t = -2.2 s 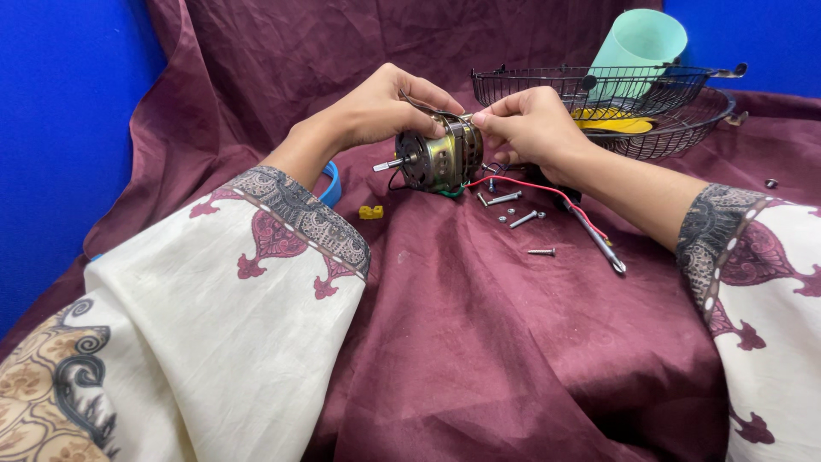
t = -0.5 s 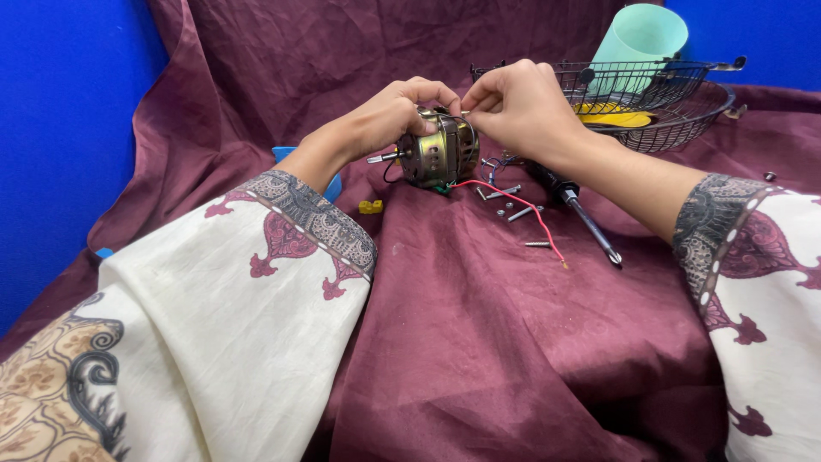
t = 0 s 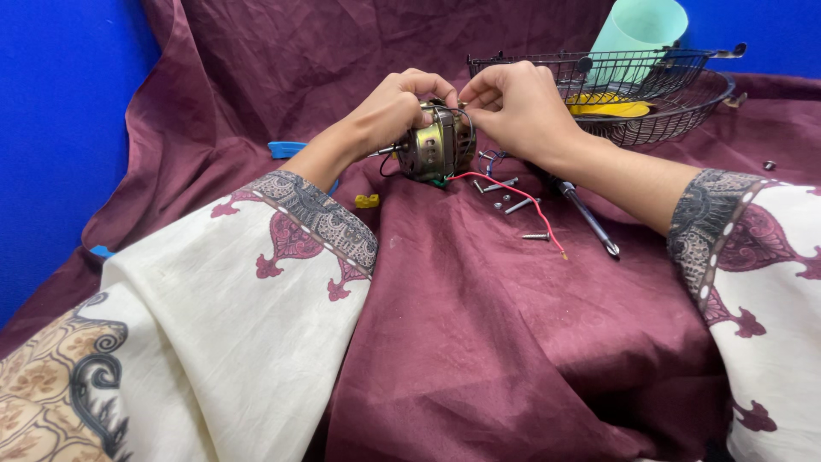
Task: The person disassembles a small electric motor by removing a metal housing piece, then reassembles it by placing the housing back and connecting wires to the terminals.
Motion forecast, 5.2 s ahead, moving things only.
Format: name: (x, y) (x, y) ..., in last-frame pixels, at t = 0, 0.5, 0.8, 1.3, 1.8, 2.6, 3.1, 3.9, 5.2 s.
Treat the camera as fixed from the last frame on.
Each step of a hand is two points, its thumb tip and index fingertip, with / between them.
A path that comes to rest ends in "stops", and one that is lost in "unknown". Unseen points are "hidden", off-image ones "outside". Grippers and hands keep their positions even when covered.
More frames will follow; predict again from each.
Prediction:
left hand: (423, 126)/(449, 111) (432, 121)/(458, 105) (432, 120)/(460, 103) (431, 120)/(457, 104) (431, 121)/(457, 107) (432, 121)/(457, 108) (433, 120)/(458, 105) (430, 122)/(454, 111) (429, 120)/(445, 93)
right hand: (466, 108)/(462, 94) (466, 116)/(465, 100) (464, 109)/(460, 102) (467, 115)/(464, 97) (469, 114)/(466, 100) (470, 104)/(486, 82) (471, 129)/(474, 105) (497, 187)/(492, 184) (478, 105)/(474, 93)

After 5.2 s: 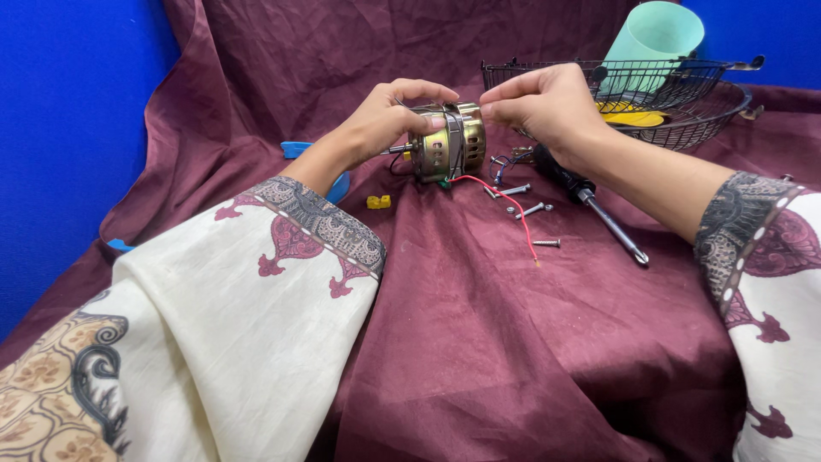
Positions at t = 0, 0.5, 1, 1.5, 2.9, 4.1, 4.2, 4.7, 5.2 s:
left hand: (439, 127)/(456, 101) (434, 127)/(456, 100) (434, 130)/(456, 102) (438, 126)/(458, 103) (443, 129)/(445, 117) (463, 135)/(444, 114) stops
right hand: (489, 112)/(485, 100) (482, 117)/(495, 67) (479, 114)/(489, 64) (476, 114)/(485, 71) (475, 116)/(487, 76) (478, 116)/(496, 77) (479, 116)/(498, 77) (480, 119)/(488, 85) (477, 129)/(477, 88)

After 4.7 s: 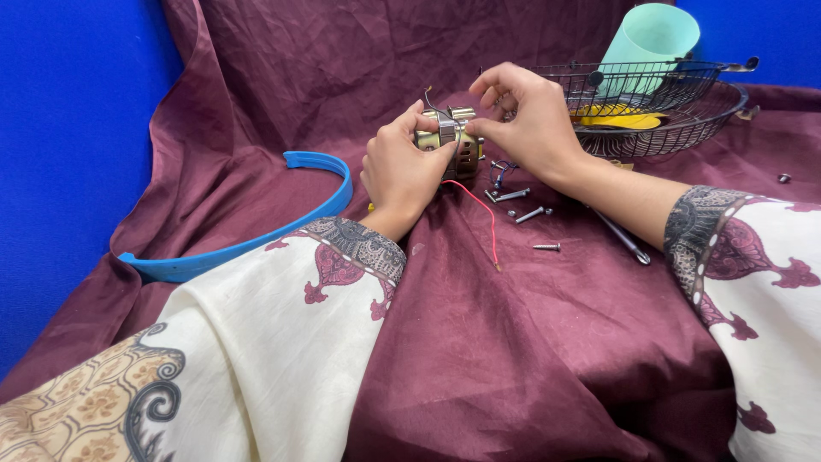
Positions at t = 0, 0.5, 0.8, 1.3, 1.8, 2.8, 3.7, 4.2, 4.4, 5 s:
right hand: (473, 126)/(479, 93) (470, 135)/(469, 97) (467, 129)/(468, 120) (472, 123)/(475, 117) (469, 125)/(471, 112) (474, 126)/(467, 113) (496, 176)/(490, 167) (502, 150)/(490, 153) (491, 147)/(483, 144) (487, 128)/(483, 110)

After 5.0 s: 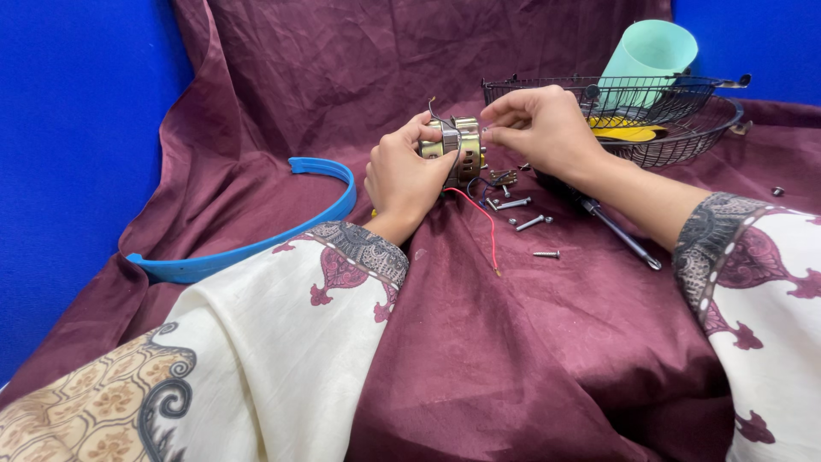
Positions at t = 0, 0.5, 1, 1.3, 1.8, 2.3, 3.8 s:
right hand: (493, 136)/(489, 118) (478, 136)/(471, 123) (477, 130)/(472, 120) (475, 130)/(474, 117) (475, 131)/(471, 120) (474, 134)/(471, 122) (473, 133)/(481, 126)

